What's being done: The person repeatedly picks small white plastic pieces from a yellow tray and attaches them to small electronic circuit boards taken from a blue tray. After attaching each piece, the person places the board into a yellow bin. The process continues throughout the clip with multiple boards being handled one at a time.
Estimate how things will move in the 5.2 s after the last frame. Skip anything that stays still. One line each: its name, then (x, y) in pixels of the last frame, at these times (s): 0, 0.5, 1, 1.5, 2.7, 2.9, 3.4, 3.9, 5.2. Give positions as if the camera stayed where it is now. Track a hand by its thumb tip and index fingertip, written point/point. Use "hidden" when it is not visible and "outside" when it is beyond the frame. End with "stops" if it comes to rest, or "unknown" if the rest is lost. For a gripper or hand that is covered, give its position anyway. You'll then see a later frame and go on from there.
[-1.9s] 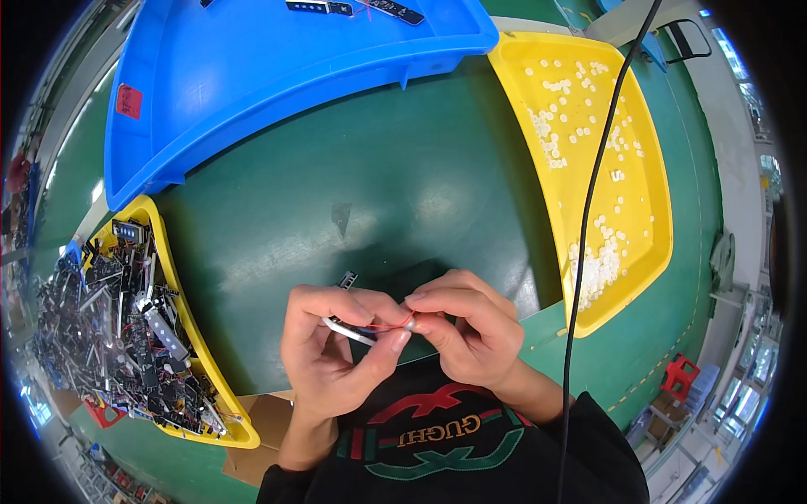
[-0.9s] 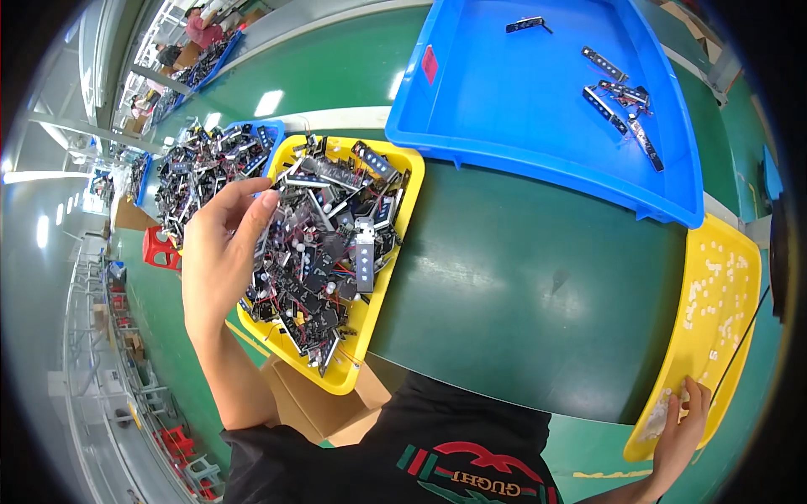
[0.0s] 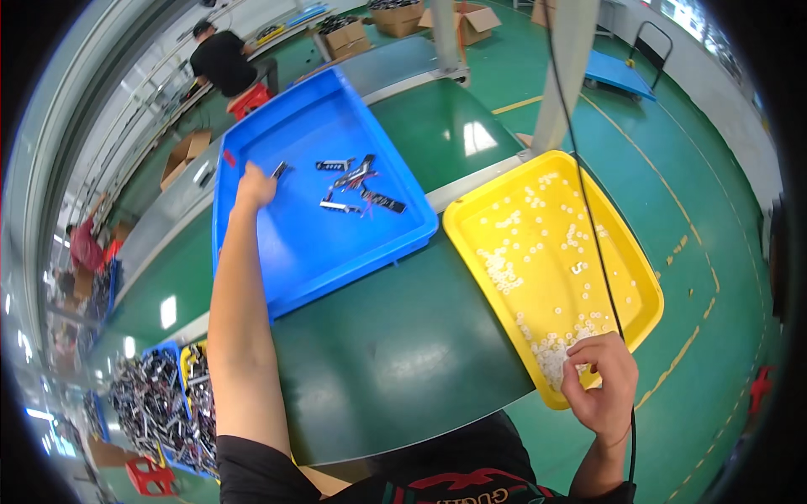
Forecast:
small circuit board with wires: (279, 170) (279, 157) (388, 386) (365, 398) (378, 419) (370, 417) (191, 413) (198, 409) hidden
small circuit board with wires: (340, 207) (340, 207) (340, 207) (340, 207) (340, 207) (340, 207) (340, 207) (340, 207) (317, 236)
small white plastic cap: hidden hidden (443, 363) hidden (402, 406) (396, 429) hidden hidden hidden
left hand: (268, 179)/(252, 166) (263, 171)/(260, 162) (385, 378)/(399, 367) (395, 395)/(378, 384) (403, 412)/(381, 403) (403, 433)/(367, 409) (200, 432)/(177, 427) (213, 414)/(188, 405) (315, 238)/(303, 237)
right hand: (571, 365)/(581, 358) (456, 407)/(463, 406) (443, 373)/(444, 355) (416, 397)/(411, 385) (408, 415)/(408, 398) (404, 432)/(412, 407) (577, 341)/(577, 321) (579, 341)/(577, 331) (493, 428)/(491, 415)

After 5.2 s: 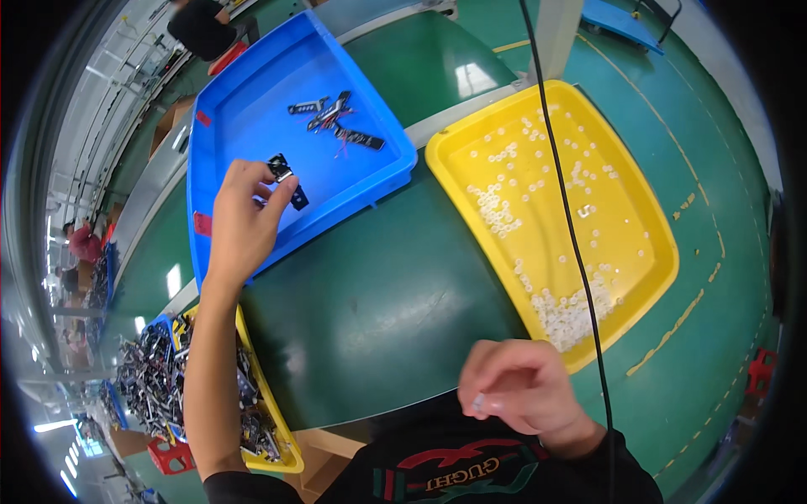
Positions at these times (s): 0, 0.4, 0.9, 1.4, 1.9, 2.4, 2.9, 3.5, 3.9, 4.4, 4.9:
small circuit board with wires: (288, 181) (268, 343) (324, 324) (332, 324) (353, 326) (369, 348) (355, 344) (341, 342) (343, 351) (344, 359) (349, 359)
small white plastic cap: (479, 402) (422, 352) (394, 351) (384, 356) (384, 353) (383, 351) (385, 354) (386, 362) (385, 361) (380, 364) (380, 374)
left hand: (287, 184)/(274, 184) (241, 341)/(260, 322) (315, 333)/(321, 312) (340, 344)/(336, 310) (357, 347)/(359, 331) (379, 364)/(368, 331) (378, 366)/(366, 325) (369, 362)/(346, 324) (377, 368)/(350, 351) (375, 372)/(353, 364) (386, 387)/(354, 361)
right hand: (488, 401)/(486, 387) (428, 355)/(423, 340) (403, 354)/(391, 339) (392, 362)/(380, 347) (393, 359)/(380, 343) (394, 358)/(382, 341) (393, 364)/(381, 348) (392, 367)/(387, 351) (392, 364)/(381, 346) (387, 371)/(378, 356) (389, 378)/(386, 361)

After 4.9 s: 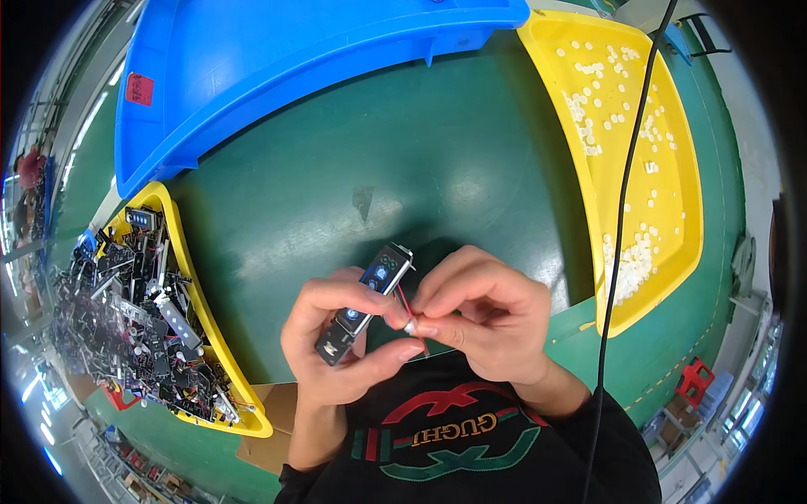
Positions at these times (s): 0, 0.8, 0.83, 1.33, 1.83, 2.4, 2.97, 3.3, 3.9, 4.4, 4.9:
small circuit board with wires: (364, 302) (358, 307) (359, 307) (364, 287) (117, 382) hidden hidden hidden hidden hidden hidden
small circuit board with wires: outside outside outside outside outside outside outside outside outside (335, 318) (367, 273)
left hand: (415, 345)/(371, 305) (406, 322)/(369, 319) (407, 322)/(370, 319) (414, 323)/(381, 296) (150, 383)/(115, 390) (56, 304)/(64, 298) outside (381, 10)/outside outside (347, 315)/(319, 263) (422, 303)/(371, 247)
right hand: (421, 331)/(427, 308) (425, 322)/(419, 308) (426, 322)/(420, 309) (428, 313)/(424, 300) (455, 278)/(456, 256) (440, 287)/(438, 276) (423, 295)/(413, 287) (424, 297)/(411, 291) (421, 296)/(412, 278) (447, 282)/(450, 255) (491, 277)/(494, 246)

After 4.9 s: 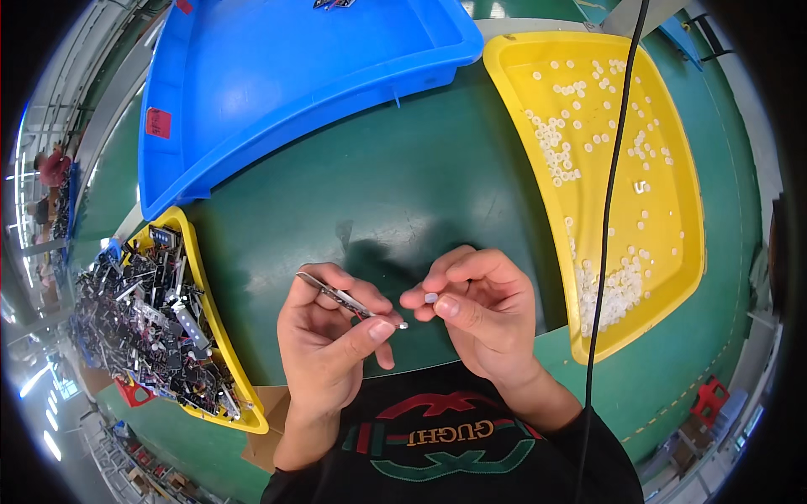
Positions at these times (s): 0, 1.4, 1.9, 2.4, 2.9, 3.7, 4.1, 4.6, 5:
small circuit board with wires: (338, 296) (359, 323) (344, 316) (327, 310) (322, 320) (76, 336) (113, 252) hidden hidden
small white plastic cap: (431, 297) (409, 355) (400, 338) (394, 332) (375, 343) hidden hidden hidden hidden
left hand: (384, 325)/(343, 275) (400, 356)/(378, 291) (394, 348)/(361, 284) (387, 334)/(337, 283) (373, 344)/(336, 305) (95, 325)/(82, 318) (127, 252)/(128, 236) (138, 251)/(145, 253) (191, 121)/(180, 91)
right hand: (447, 305)/(449, 276) (418, 344)/(413, 323) (409, 341)/(418, 323) (411, 345)/(419, 338) (414, 354)/(406, 358) (613, 282)/(637, 236) (624, 306)/(630, 258) (617, 299)/(618, 276) (616, 289)/(616, 273)

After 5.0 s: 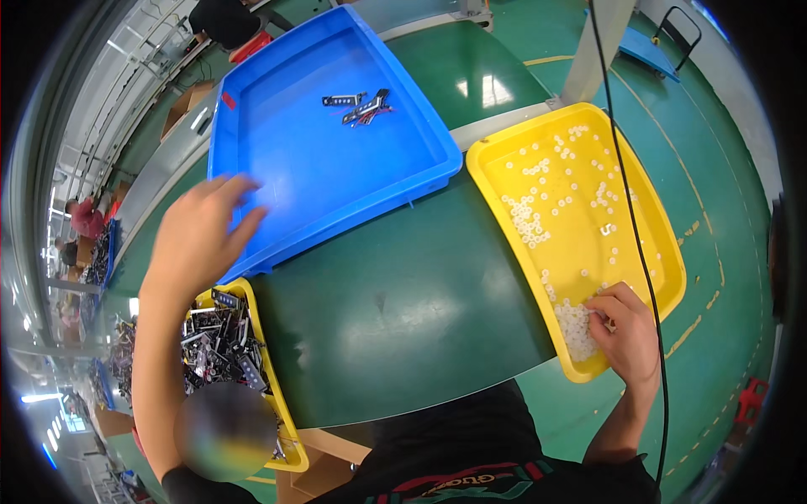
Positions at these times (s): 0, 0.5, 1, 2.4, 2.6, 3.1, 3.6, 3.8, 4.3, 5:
small circuit board with wires: hidden hidden (308, 114) (310, 321) (342, 347) (333, 355) (322, 340) (320, 344) (333, 362) (343, 367)
small white plastic cap: hidden hidden hidden hidden hidden (413, 354) (408, 357) (400, 363) (393, 363) (388, 380)
handful of white plastic caps: hidden (644, 305) (629, 292) (441, 339) (437, 342) (434, 343) (438, 347) (435, 352) (437, 356) (431, 375)
left hand: (260, 217)/(247, 192) (383, 124)/(355, 87) (322, 115)/(316, 109) (311, 324)/(314, 293) (322, 328)/(334, 296) (296, 321)/(335, 304) (323, 337)/(312, 289) (350, 355)/(309, 294) (379, 370)/(318, 313) (384, 386)/(339, 318)
right hand: (599, 316)/(595, 303) (649, 307)/(647, 291) (648, 277)/(642, 275) (442, 306)/(409, 304) (439, 317)/(412, 316) (423, 354)/(406, 341) (414, 361)/(405, 349) (407, 366)/(401, 353) (397, 376)/(399, 361) (394, 395)/(393, 377)

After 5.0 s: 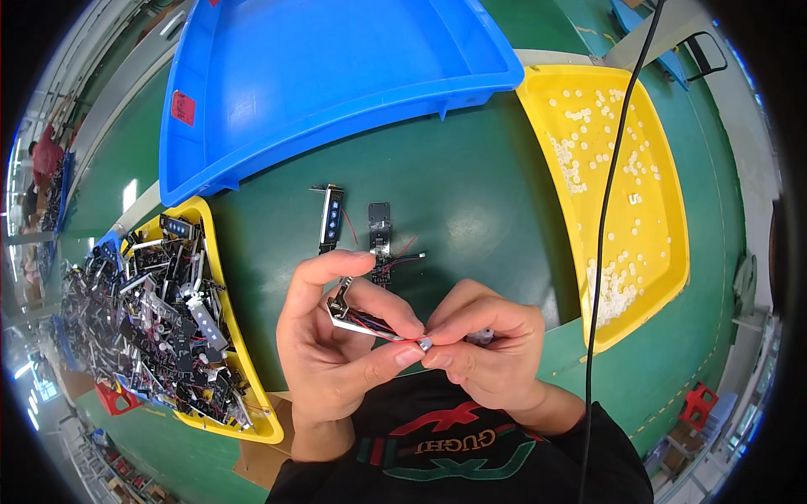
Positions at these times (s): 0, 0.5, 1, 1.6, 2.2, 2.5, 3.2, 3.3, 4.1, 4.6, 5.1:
small circuit board with wires: (362, 324) (372, 335) (400, 308) (171, 452) hidden hidden hidden hidden hidden hidden hidden
small circuit board with wires: (330, 219) (330, 219) (330, 219) (330, 219) (330, 219) (330, 219) (333, 255) (333, 261) (326, 270) (332, 276) (335, 280)
small white plastic cap: (425, 343) (437, 364) (469, 324) hidden hidden hidden hidden hidden hidden hidden hidden
handful of white plastic caps: (480, 336) hidden hidden hidden hidden (495, 284) (484, 291) (481, 288) (480, 294) hidden hidden
small white plastic cap: hidden hidden hidden hidden hidden hidden hidden hidden (473, 262) (483, 275) (440, 296)
left hand: (418, 350)/(359, 250) (430, 369)/(368, 284) (452, 341)/(421, 262) (178, 430)/(160, 428) (199, 431)/(172, 424) (343, 248)/(307, 211) (332, 267)/(301, 199) (338, 270)/(313, 204) (337, 283)/(323, 243) (357, 298)/(325, 231) (368, 300)/(325, 236)
right hand: (426, 361)/(430, 339) (434, 371)/(441, 355) (464, 345)/(481, 326) (527, 228)/(514, 270) (498, 246)/(472, 210) (502, 235)/(462, 238) (480, 274)/(435, 220) (479, 278)/(435, 221) (477, 257)/(431, 225) (487, 260)/(469, 299) (451, 297)/(421, 288)

